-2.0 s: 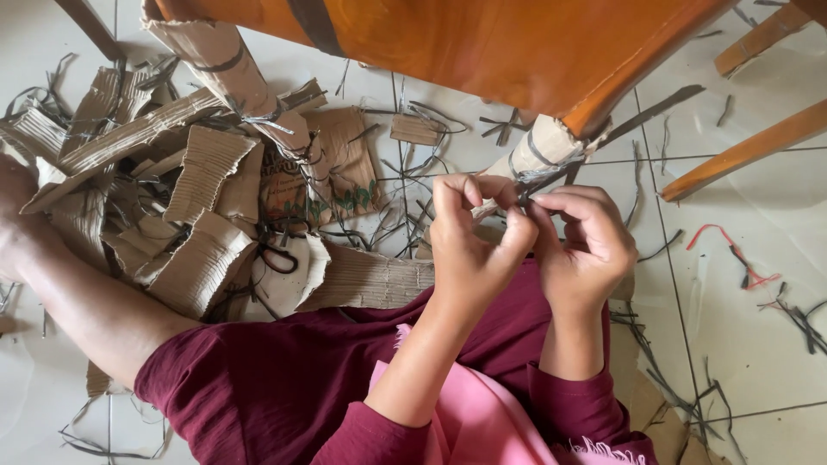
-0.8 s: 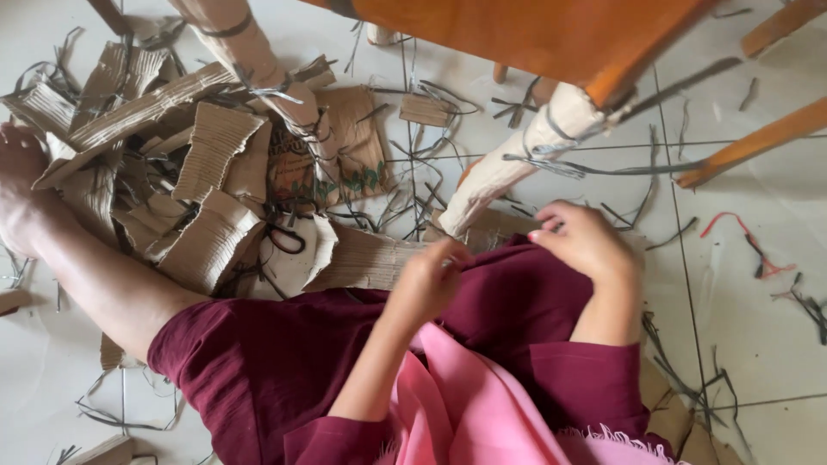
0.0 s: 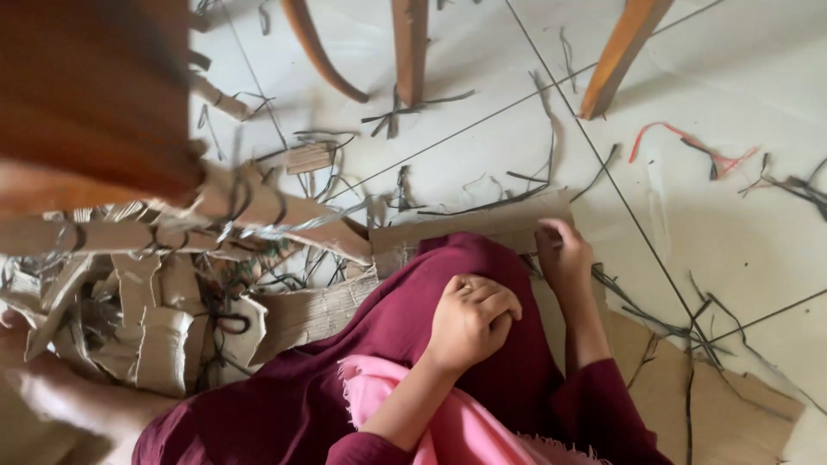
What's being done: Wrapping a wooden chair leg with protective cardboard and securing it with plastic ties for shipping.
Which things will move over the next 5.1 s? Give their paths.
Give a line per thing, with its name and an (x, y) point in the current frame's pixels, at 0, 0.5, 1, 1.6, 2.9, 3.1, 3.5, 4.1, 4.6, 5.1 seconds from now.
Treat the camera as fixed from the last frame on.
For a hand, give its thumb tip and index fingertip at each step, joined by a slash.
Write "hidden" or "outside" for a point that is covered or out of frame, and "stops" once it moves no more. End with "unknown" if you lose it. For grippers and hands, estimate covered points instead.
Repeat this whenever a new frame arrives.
grey plastic tie: (539, 191) (551, 199) (565, 230) (512, 243) (393, 360) (322, 449) outside outside outside (309, 284)
left hand: (503, 306)/(515, 318) (497, 297)/(514, 311) (497, 302)/(513, 315) (492, 303)/(507, 318) (170, 410)/(165, 417) (107, 382)/(107, 389) (243, 329)/(250, 328) (191, 420)/outside outside (345, 230)/(359, 232)
right hand: (538, 231)/(541, 222) (539, 211)/(544, 206) (555, 231)/(550, 234) (511, 248)/(512, 245) (447, 323)/(445, 312) (404, 368)/(395, 344) (359, 412)/(354, 406) outside outside (369, 266)/(367, 251)

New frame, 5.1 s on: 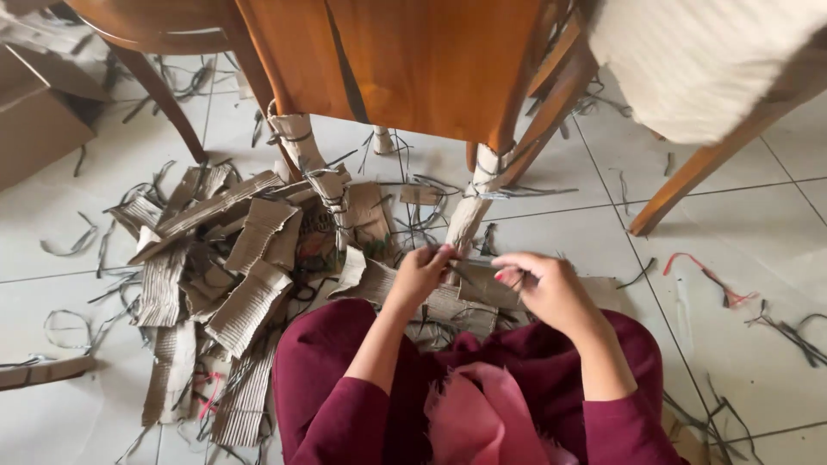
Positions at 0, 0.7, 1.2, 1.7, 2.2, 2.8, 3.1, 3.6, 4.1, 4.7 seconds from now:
grey plastic tie: (473, 264) (466, 262) (469, 205) (468, 230) (471, 239) (458, 233) (454, 234) (462, 236) (470, 236) (451, 236)
left hand: (450, 248)/(454, 255) (408, 258)/(371, 224) (446, 197)/(464, 207) (455, 234)/(453, 224) (468, 237)/(472, 232) (449, 223)/(449, 214) (427, 218)/(423, 199) (466, 245)/(467, 246) (410, 235)/(408, 231) (444, 233)/(450, 241)
right hand: (497, 272)/(494, 262) (533, 280)/(536, 283) (511, 215)/(503, 211) (485, 227)/(480, 232) (465, 248)/(464, 247) (467, 235)/(458, 236) (466, 241)/(462, 243) (459, 239)/(456, 243) (466, 240)/(466, 243) (447, 244)/(448, 240)

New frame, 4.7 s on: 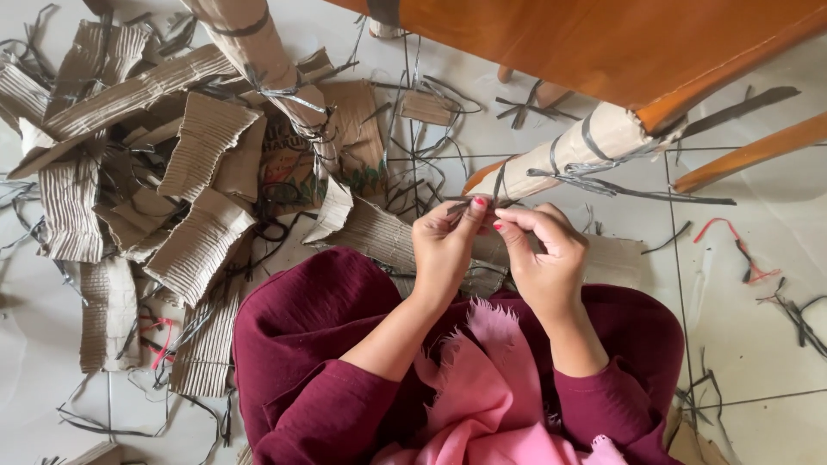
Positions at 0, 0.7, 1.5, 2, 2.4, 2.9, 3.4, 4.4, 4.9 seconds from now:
grey plastic tie: (496, 203) (505, 180) (514, 192) (520, 189) (522, 192) (524, 207) (530, 203) (517, 198) (509, 196)
left hand: (483, 194)/(488, 204) (459, 163)/(474, 173) (514, 189)/(511, 189) (515, 180)/(512, 183) (498, 204)/(494, 196) (524, 218)/(525, 219) (524, 213)/(530, 207) (516, 196)/(520, 176) (495, 182)/(497, 139)
right hand: (494, 217)/(496, 212) (544, 164)/(549, 173) (538, 207)/(541, 207) (519, 225)/(527, 230) (527, 229)/(533, 232) (532, 232)/(536, 238) (518, 229)/(525, 230) (527, 199)/(524, 205) (524, 189)/(510, 198)

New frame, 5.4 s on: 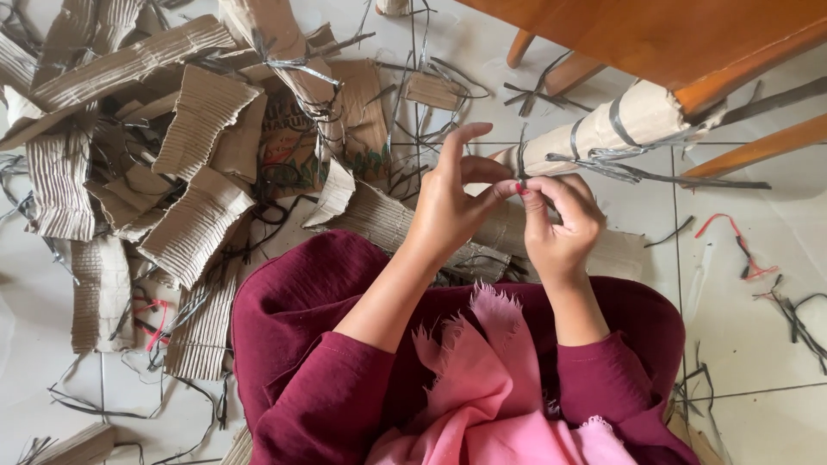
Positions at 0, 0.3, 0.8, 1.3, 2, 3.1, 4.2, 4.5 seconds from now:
grey plastic tie: hidden hidden hidden hidden (428, 258) (474, 216) (489, 182) (482, 182)
left hand: (518, 185)/(484, 128) (516, 188)/(472, 137) (506, 163)/(495, 147) (451, 165)/(449, 117) (411, 213)/(408, 184) (432, 202)/(438, 218) (487, 179)/(485, 146) (465, 163)/(472, 150)
right hand: (526, 178)/(527, 184) (519, 184)/(522, 190) (551, 185)/(584, 220) (517, 213)/(534, 214) (427, 254)/(427, 251) (521, 233)/(519, 240) (506, 184)/(509, 191) (503, 162)/(506, 173)

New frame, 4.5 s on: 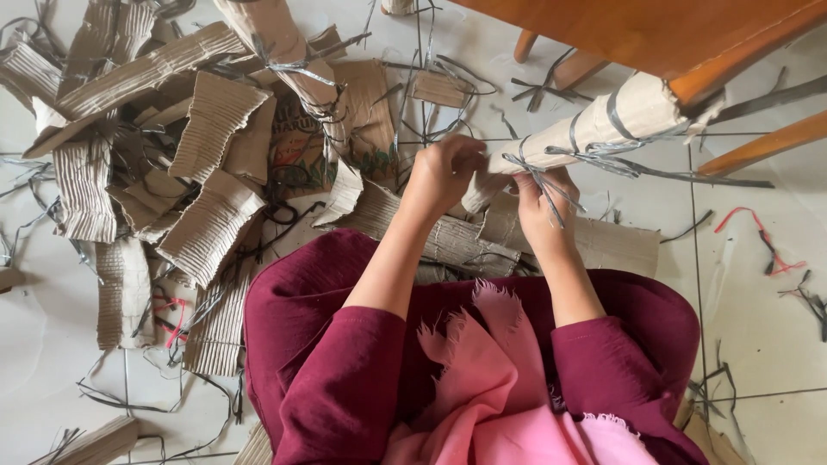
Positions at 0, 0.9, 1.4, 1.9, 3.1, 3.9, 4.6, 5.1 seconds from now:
grey plastic tie: (494, 178) (502, 171) (498, 175) (491, 162) (500, 169) (510, 192) (509, 181) (499, 184)
left hand: (476, 159)/(483, 145) (505, 170)/(490, 147) (492, 167)/(492, 151) (491, 161)/(496, 145) (496, 194)/(505, 196) (510, 181)/(523, 175) (507, 184)/(505, 169) (488, 170)/(480, 135)
right hand: (514, 158)/(519, 169) (530, 154)/(521, 174) (513, 162)/(499, 182) (486, 161)/(500, 185) (498, 155)/(504, 181) (512, 201)/(505, 217) (512, 184)/(520, 187) (504, 187)/(503, 197)

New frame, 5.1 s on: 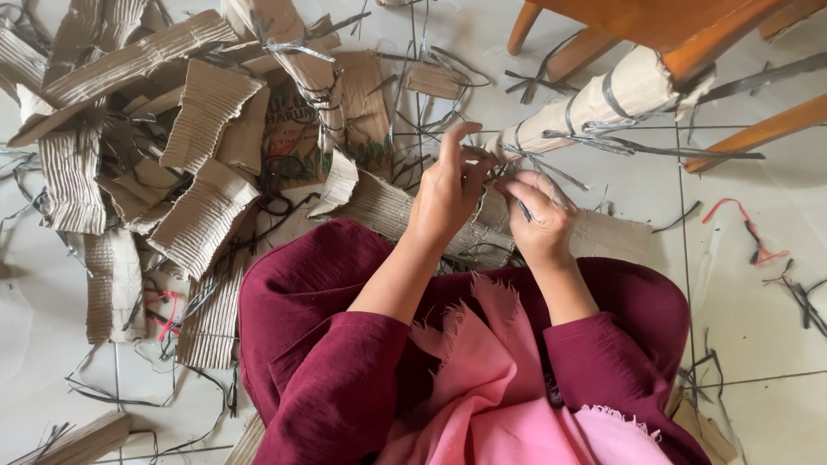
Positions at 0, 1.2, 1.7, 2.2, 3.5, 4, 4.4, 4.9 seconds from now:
left hand: (482, 162)/(475, 127) (443, 154)/(459, 160) (442, 132)/(455, 147) (501, 173)/(499, 172) (495, 172)/(497, 168) (497, 182)/(494, 175) (487, 183)/(492, 174) (480, 186)/(493, 172)
right hand: (498, 179)/(498, 189) (500, 180)/(501, 180) (538, 156)/(532, 168) (529, 188)/(529, 190) (501, 187)/(502, 186) (499, 172)/(505, 170) stops

